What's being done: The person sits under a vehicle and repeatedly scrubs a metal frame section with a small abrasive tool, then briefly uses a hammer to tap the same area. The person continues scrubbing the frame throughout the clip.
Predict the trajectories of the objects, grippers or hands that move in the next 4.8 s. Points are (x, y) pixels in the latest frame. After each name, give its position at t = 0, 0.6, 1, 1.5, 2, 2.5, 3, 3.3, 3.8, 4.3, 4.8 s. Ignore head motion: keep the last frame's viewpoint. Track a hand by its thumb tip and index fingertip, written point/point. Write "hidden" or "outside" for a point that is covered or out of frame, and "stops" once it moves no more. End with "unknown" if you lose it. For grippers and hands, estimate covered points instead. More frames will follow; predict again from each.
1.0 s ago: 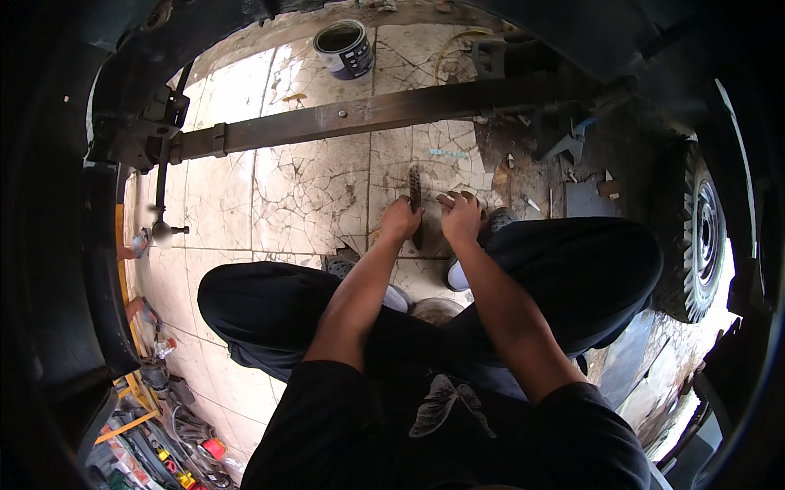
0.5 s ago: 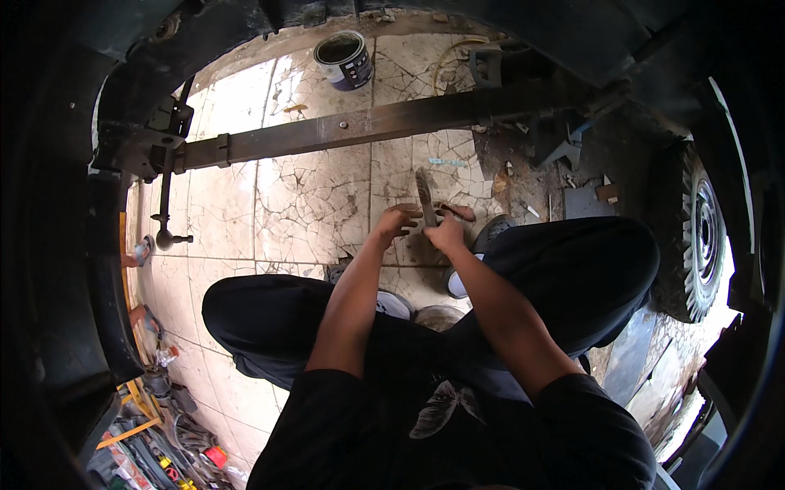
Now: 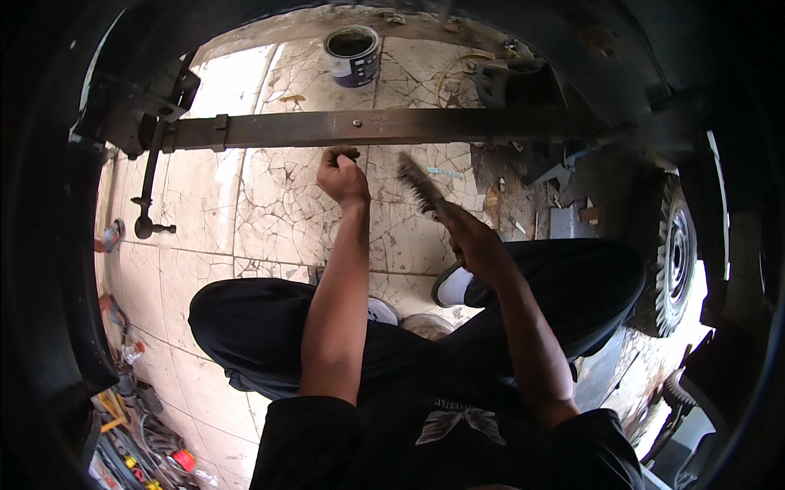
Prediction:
wire brush: (434, 201) (385, 112) (406, 149) (404, 150) (412, 137) (407, 129) (393, 124) (447, 118) (492, 120) (439, 123) (524, 147)
left hand: (341, 158)/(351, 150) (287, 104)/(282, 110) (287, 105)/(282, 111) (288, 106)/(282, 110) (286, 105)/(281, 110) (284, 107)/(277, 112) (287, 107)/(281, 111) (286, 106)/(280, 109) (283, 109)/(277, 114) stops
right hand: (446, 228)/(447, 206) (388, 138)/(392, 107) (408, 182)/(411, 142) (409, 173)/(410, 134) (411, 172)/(420, 135) (409, 166)/(418, 127) (405, 166)/(404, 125) (438, 153)/(447, 120) (490, 165)/(499, 130) (441, 163)/(448, 126) (517, 182)/(530, 152)

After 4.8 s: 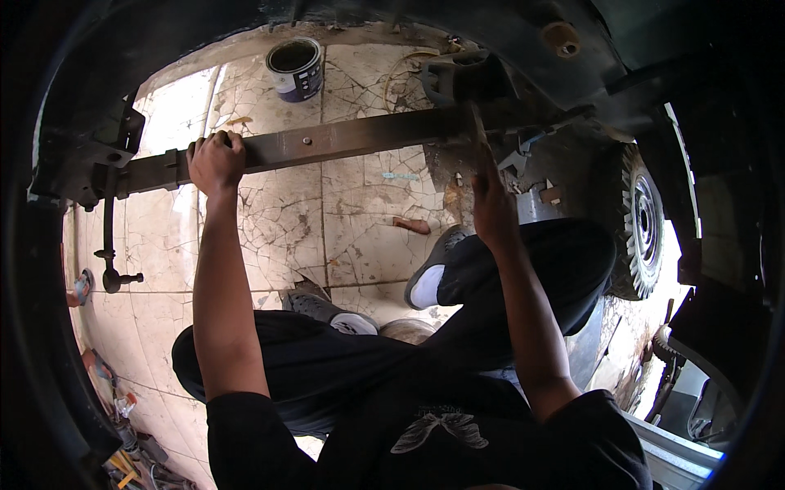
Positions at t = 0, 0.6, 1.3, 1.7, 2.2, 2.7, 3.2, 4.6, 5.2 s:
wire brush: (480, 142) (477, 140) (474, 128) (476, 137) (471, 111) (462, 92) (472, 124) (472, 122) (469, 110)
right hand: (476, 178)/(487, 146) (470, 179)/(487, 143) (464, 166)/(483, 130) (469, 181)/(485, 145) (464, 143)/(481, 112) (456, 122)/(471, 89) (465, 163)/(481, 128) (469, 164)/(480, 125) (467, 151)/(481, 112)

